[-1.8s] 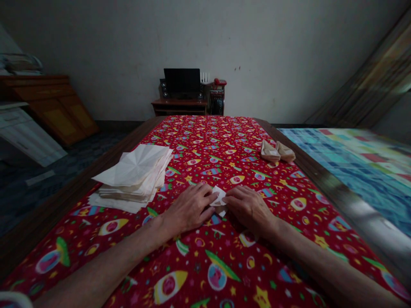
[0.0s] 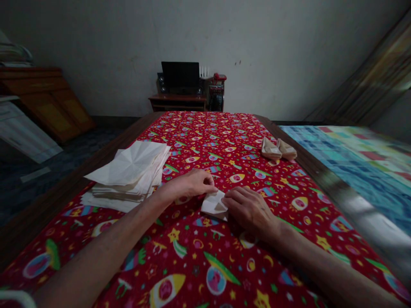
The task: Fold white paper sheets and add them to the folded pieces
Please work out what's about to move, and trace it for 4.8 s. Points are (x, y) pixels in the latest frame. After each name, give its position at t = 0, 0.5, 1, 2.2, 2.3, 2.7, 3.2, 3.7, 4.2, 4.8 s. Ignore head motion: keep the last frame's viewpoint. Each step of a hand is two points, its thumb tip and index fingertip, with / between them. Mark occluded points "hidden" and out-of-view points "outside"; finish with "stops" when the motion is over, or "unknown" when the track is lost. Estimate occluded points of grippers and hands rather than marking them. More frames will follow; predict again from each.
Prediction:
left hand: (216, 189)/(210, 192) (211, 183)/(214, 182) (210, 207)/(215, 209) (207, 211)/(205, 216) (206, 209)/(204, 213) (205, 211)/(203, 211) (202, 207)/(199, 210) (200, 208)/(198, 212) (202, 203)/(200, 209) (204, 213)/(201, 215)
right hand: (225, 206)/(224, 207) (225, 206)/(224, 207) (224, 205)/(225, 208) (225, 206)/(223, 207) (226, 202)/(224, 205) (226, 197)/(227, 202) stops

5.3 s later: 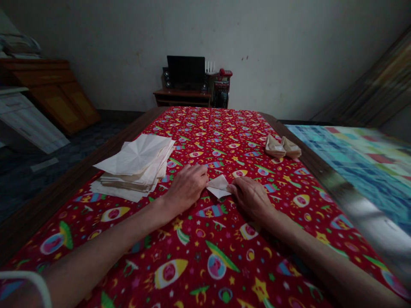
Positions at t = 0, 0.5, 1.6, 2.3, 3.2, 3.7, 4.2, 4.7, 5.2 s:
left hand: (208, 183)/(204, 187) (204, 184)/(204, 189) (208, 185)/(216, 176) (205, 190)/(204, 194) (207, 193)/(207, 195) (206, 193)/(205, 194) (205, 187)/(204, 192) (205, 187)/(203, 191) (203, 187)/(210, 168)
right hand: (231, 186)/(234, 192) (230, 188)/(234, 194) (229, 188)/(234, 192) (231, 194)/(232, 197) (232, 197)/(231, 199) (232, 194)/(232, 198) (230, 189)/(232, 195) stops

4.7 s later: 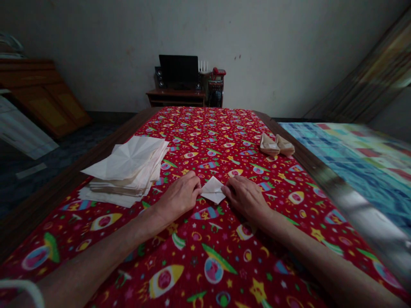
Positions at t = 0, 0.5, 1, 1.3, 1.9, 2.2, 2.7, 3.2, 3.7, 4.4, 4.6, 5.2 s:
small folded white paper: (213, 190) (213, 190) (216, 191) (215, 191) (213, 191) (213, 191) (213, 190) (213, 191) (215, 190) (224, 190) (218, 189) (220, 194)
left hand: (200, 188)/(199, 192) (199, 188)/(205, 168) (195, 193)/(218, 188) (191, 198)/(218, 188) (191, 198)/(216, 187) (186, 197)/(211, 189) (183, 192)/(201, 187) (203, 189)/(198, 193) (205, 186)/(202, 193) (229, 204)/(233, 181) (212, 198)/(217, 182) (215, 196)/(217, 195)
right hand: (224, 187)/(229, 192) (225, 187)/(228, 190) (225, 187)/(229, 191) (225, 187)/(229, 191) (231, 206)/(212, 192) (233, 205)/(217, 194) (237, 201)/(220, 198) (234, 198)/(221, 198) (228, 192)/(221, 187) (226, 187)/(220, 181) (228, 190)/(220, 186) (233, 211)/(220, 202)

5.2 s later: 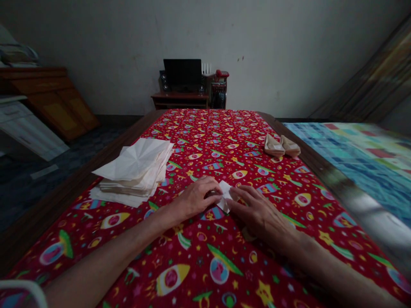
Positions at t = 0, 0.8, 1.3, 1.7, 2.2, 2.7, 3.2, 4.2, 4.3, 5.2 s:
left hand: (219, 197)/(222, 196) (220, 199)/(220, 202) (220, 200)/(221, 202) (219, 194)/(222, 190) (215, 207)/(221, 200) (216, 200)/(218, 202) (215, 193)/(213, 196) (216, 204)/(226, 196) (216, 204)/(226, 198) (204, 209)/(212, 203)
right hand: (237, 212)/(225, 203) (238, 215)/(218, 206) (241, 219)/(221, 211) (235, 215)/(229, 200) (230, 217)/(224, 209) (231, 206)/(224, 204) (229, 187)/(233, 194) (227, 187)/(232, 191) (229, 186)/(233, 190) (245, 213)/(232, 195)

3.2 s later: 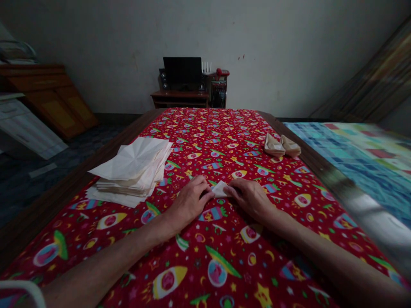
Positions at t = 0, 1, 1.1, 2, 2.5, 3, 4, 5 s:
small folded white paper: (220, 190) (221, 189) (221, 189) (221, 190) (220, 190) (222, 189) (217, 177) (218, 182)
left hand: (214, 193)/(212, 196) (215, 204)/(226, 197) (215, 204)/(225, 198) (202, 209)/(211, 203) (205, 195)/(209, 195) (218, 190)/(217, 192) (220, 184)/(217, 187) (219, 188)/(213, 186)
right hand: (228, 187)/(232, 195) (227, 187)/(232, 191) (228, 187)/(232, 191) (244, 214)/(231, 196) (243, 207)/(233, 199) (235, 200)/(230, 197) (223, 192)/(215, 192) (223, 191)/(224, 194)

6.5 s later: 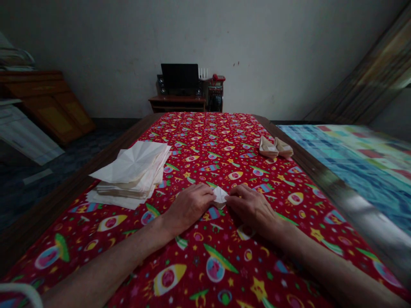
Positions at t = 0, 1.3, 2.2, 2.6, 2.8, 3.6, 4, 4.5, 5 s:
small folded white paper: (220, 196) (217, 198) (218, 197) (216, 192) (210, 175) (216, 194) stops
left hand: (214, 201)/(215, 202) (208, 195)/(207, 196) (213, 198)/(205, 199) (211, 188)/(209, 189) (204, 180)/(206, 181) (210, 201)/(208, 204) (215, 203)/(212, 204) (212, 194)/(210, 198) (213, 191)/(206, 194)
right hand: (231, 204)/(228, 206) (227, 196)/(231, 197) (224, 196)/(230, 195) (223, 193)/(227, 197) (225, 192)/(226, 196) (228, 198)/(221, 200) (226, 204)/(223, 207) (224, 196)/(227, 204) (225, 197)/(226, 201)

